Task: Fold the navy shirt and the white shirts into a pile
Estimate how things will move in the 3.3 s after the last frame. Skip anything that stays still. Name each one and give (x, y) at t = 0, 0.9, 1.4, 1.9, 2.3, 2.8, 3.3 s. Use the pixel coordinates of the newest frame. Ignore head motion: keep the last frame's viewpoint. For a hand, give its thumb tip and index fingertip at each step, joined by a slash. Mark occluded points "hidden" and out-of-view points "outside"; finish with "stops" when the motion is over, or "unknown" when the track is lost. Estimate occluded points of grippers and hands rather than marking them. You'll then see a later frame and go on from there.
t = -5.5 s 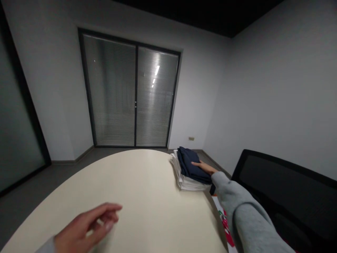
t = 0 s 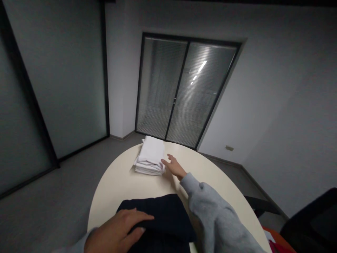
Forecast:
navy button-up shirt: (156, 223) (175, 214) (183, 214) (184, 222) (182, 215) (184, 217) (188, 210)
left hand: (139, 232)/(153, 220) (154, 249)/(165, 218) (172, 219)/(186, 222) outside/(177, 234) (187, 208)/(186, 197) (164, 187)/(165, 187) (168, 247)/(176, 239)
right hand: (160, 159)/(163, 155) (185, 216)/(185, 201) (190, 186)/(189, 182) (187, 201)/(189, 186) (187, 190)/(189, 181) (205, 186)/(202, 183) (195, 241)/(189, 224)

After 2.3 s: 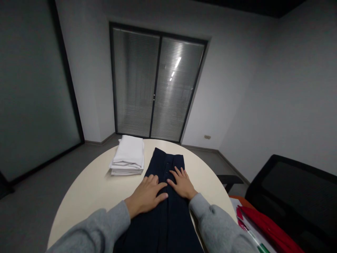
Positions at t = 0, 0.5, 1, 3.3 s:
navy button-up shirt: (162, 205) (163, 207) (164, 199) (162, 222)
left hand: (166, 198)/(166, 187) (142, 183)/(143, 183) (146, 239)/(154, 230) outside/(140, 217)
right hand: (167, 181)/(170, 172) (183, 173)/(182, 171) (173, 225)/(167, 212) outside/(196, 227)

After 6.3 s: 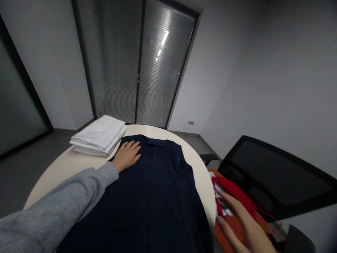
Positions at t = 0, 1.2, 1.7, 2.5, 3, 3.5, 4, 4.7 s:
navy button-up shirt: (147, 200) (150, 176) (150, 177) (152, 179) (152, 181) (151, 180) (154, 180) (156, 181)
left hand: (140, 155)/(141, 148) (149, 170)/(151, 158) (139, 156)/(136, 149) (137, 155)/(134, 146) (139, 157)/(138, 147) (138, 151)/(131, 143) (138, 150)/(131, 144) (137, 151)/(135, 147)

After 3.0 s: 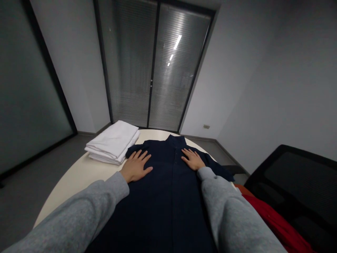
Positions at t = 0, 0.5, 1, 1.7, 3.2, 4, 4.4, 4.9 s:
navy button-up shirt: (166, 197) (164, 195) (169, 196) (171, 197) (177, 183) (175, 187) (174, 183) (173, 184)
left hand: (152, 167)/(151, 156) (151, 160)/(143, 151) (151, 160)/(144, 151) (150, 161)/(148, 156) (146, 151)/(148, 144) (150, 143)/(147, 137) (161, 142)/(159, 135) (160, 152)/(157, 150)
right hand: (182, 157)/(182, 150) (186, 154)/(187, 149) (213, 161)/(215, 158) (219, 159)/(222, 157) (198, 167)/(197, 159) (195, 167)/(195, 159) (194, 164)/(195, 157) (192, 163)/(194, 156)

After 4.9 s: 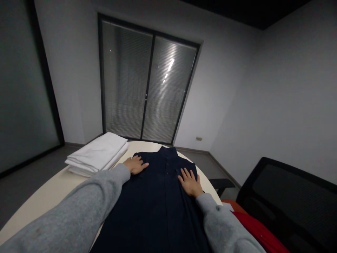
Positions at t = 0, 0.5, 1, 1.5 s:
navy button-up shirt: (159, 200) (161, 194) (162, 181) (164, 185)
left hand: (148, 165)/(145, 162) (147, 165)/(146, 159) (160, 146)/(159, 146) (156, 151)/(159, 148)
right hand: (179, 176)/(182, 169) (178, 172)/(181, 167) (172, 154)/(175, 150) (173, 154)/(175, 152)

